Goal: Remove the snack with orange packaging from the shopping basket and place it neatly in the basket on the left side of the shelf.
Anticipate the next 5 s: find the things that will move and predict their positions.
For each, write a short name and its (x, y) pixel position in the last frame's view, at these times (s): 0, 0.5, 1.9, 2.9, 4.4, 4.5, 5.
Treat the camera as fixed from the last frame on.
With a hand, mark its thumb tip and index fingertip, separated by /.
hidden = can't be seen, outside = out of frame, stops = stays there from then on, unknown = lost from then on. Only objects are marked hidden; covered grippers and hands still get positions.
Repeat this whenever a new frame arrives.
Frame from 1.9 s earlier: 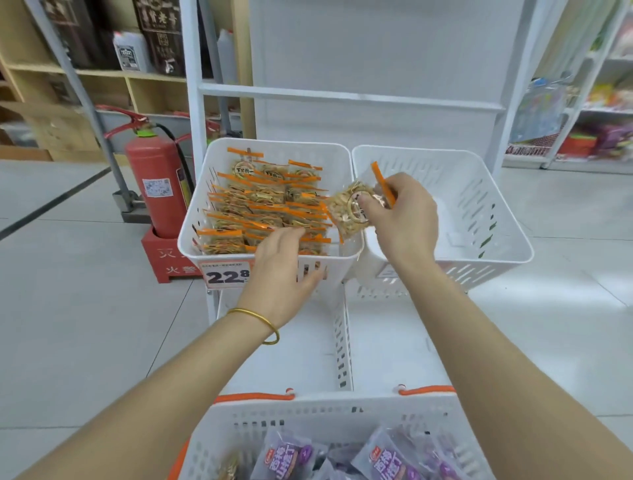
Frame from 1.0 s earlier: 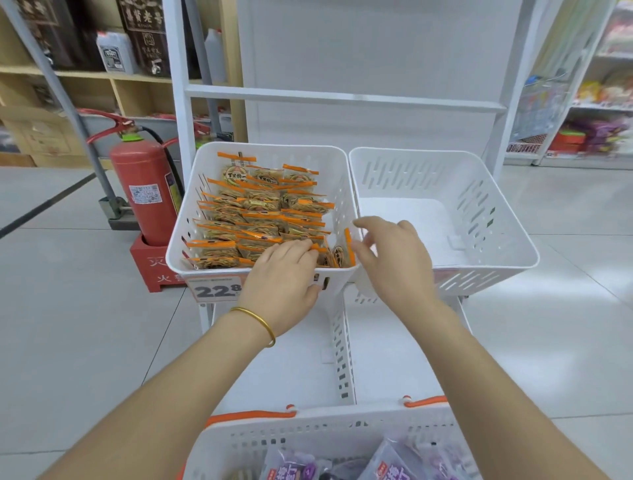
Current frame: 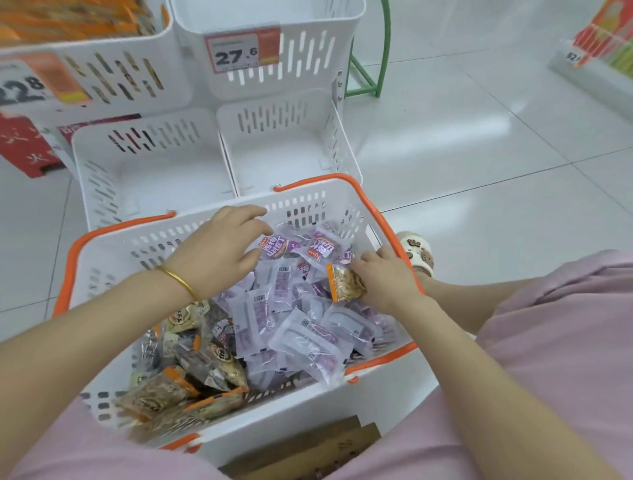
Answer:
orange-edged snack packet: (347, 282) (247, 271) (217, 283) (193, 230) outside outside outside
orange-edged snack packet: (186, 317) (186, 317) (168, 302) (185, 183) hidden hidden hidden
left hand: (259, 246)/(269, 227) (244, 256)/(228, 253) (145, 290)/(142, 275) (193, 220)/(189, 207) outside outside outside
right hand: (361, 293)/(357, 269) (243, 292)/(254, 241) (229, 257)/(229, 265) (210, 192)/(211, 197) outside outside outside

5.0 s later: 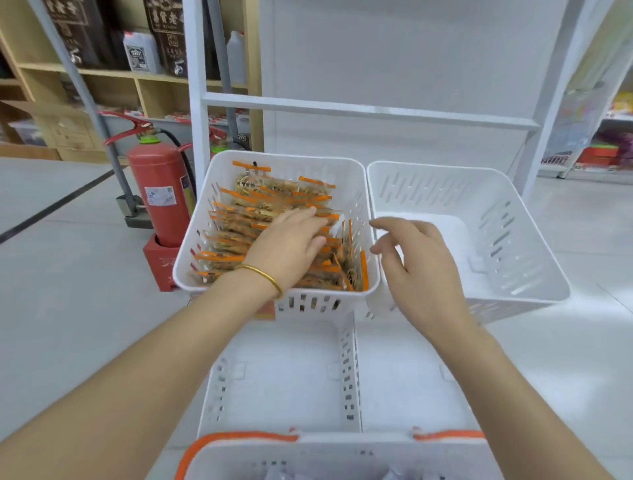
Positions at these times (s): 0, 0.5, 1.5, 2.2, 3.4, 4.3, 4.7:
orange-edged snack packet: outside outside outside outside outside (362, 285) (354, 188)
left hand: (323, 233)/(328, 211) outside outside outside outside (343, 292)/(309, 222) (340, 234)/(336, 204)
right hand: (390, 241)/(371, 217) outside outside outside outside (364, 282)/(367, 245) (364, 181)/(374, 168)

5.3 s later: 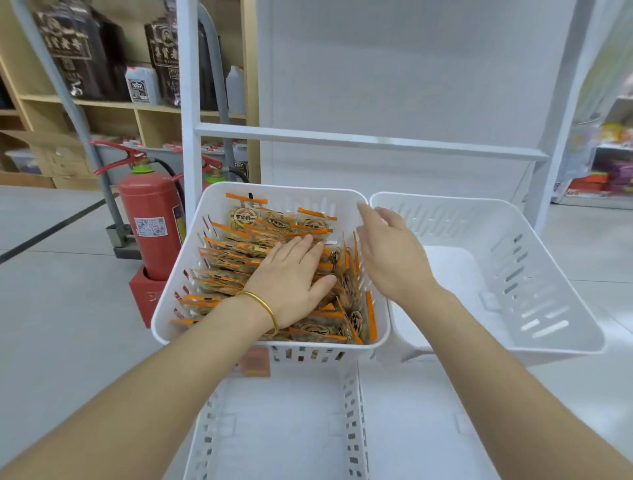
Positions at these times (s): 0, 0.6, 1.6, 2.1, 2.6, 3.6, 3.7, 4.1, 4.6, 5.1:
left hand: (334, 271)/(325, 234) outside outside outside outside outside outside outside outside outside
right hand: (367, 230)/(363, 204) outside outside outside outside outside outside outside outside outside

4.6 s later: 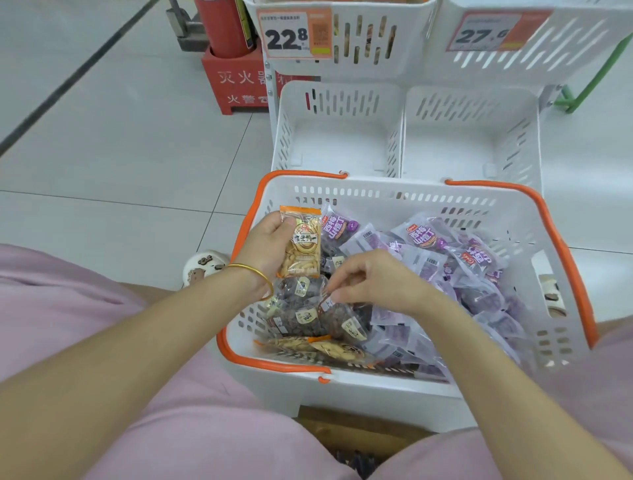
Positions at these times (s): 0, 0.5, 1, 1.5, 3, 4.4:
orange-edged snack packet: (301, 241) (303, 258) (311, 254) (323, 250) (370, 233) hidden
orange-edged snack packet: (338, 349) (338, 349) (333, 354) (347, 341) (380, 232) outside
left hand: (294, 213)/(294, 232) (300, 229)/(300, 245) (306, 224)/(314, 235) (315, 220)/(326, 231) (394, 253)/(371, 185) outside
right hand: (330, 298)/(329, 293) (345, 357)/(362, 350) (347, 359)/(346, 346) (365, 320)/(370, 330) (400, 198)/(410, 180) outside

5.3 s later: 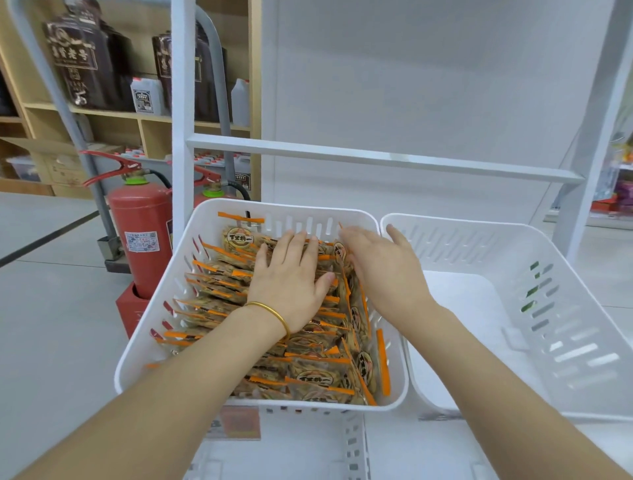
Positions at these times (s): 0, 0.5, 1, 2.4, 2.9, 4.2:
orange-edged snack packet: hidden hidden hidden hidden outside (337, 204)
left hand: (330, 267)/(315, 228) (329, 271)/(314, 232) (326, 407)/(314, 320) outside outside (325, 282)/(312, 244)
right hand: (359, 252)/(343, 226) (347, 262)/(335, 235) (439, 398)/(385, 323) outside outside (355, 199)/(343, 192)

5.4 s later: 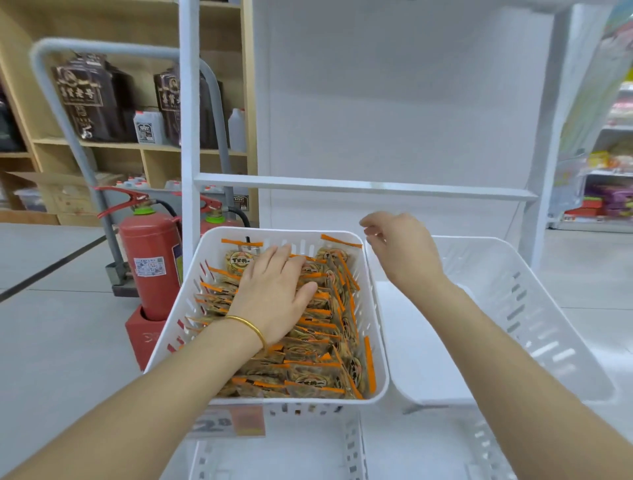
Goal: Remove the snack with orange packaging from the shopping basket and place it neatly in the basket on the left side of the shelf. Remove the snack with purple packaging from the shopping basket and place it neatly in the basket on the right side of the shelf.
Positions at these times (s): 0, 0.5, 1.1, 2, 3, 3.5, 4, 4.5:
purple snack packet: outside outside outside outside outside outside outside (357, 463)
left hand: (315, 277)/(305, 247) outside outside outside outside outside outside outside
right hand: (373, 231)/(363, 221) outside outside outside outside outside outside outside

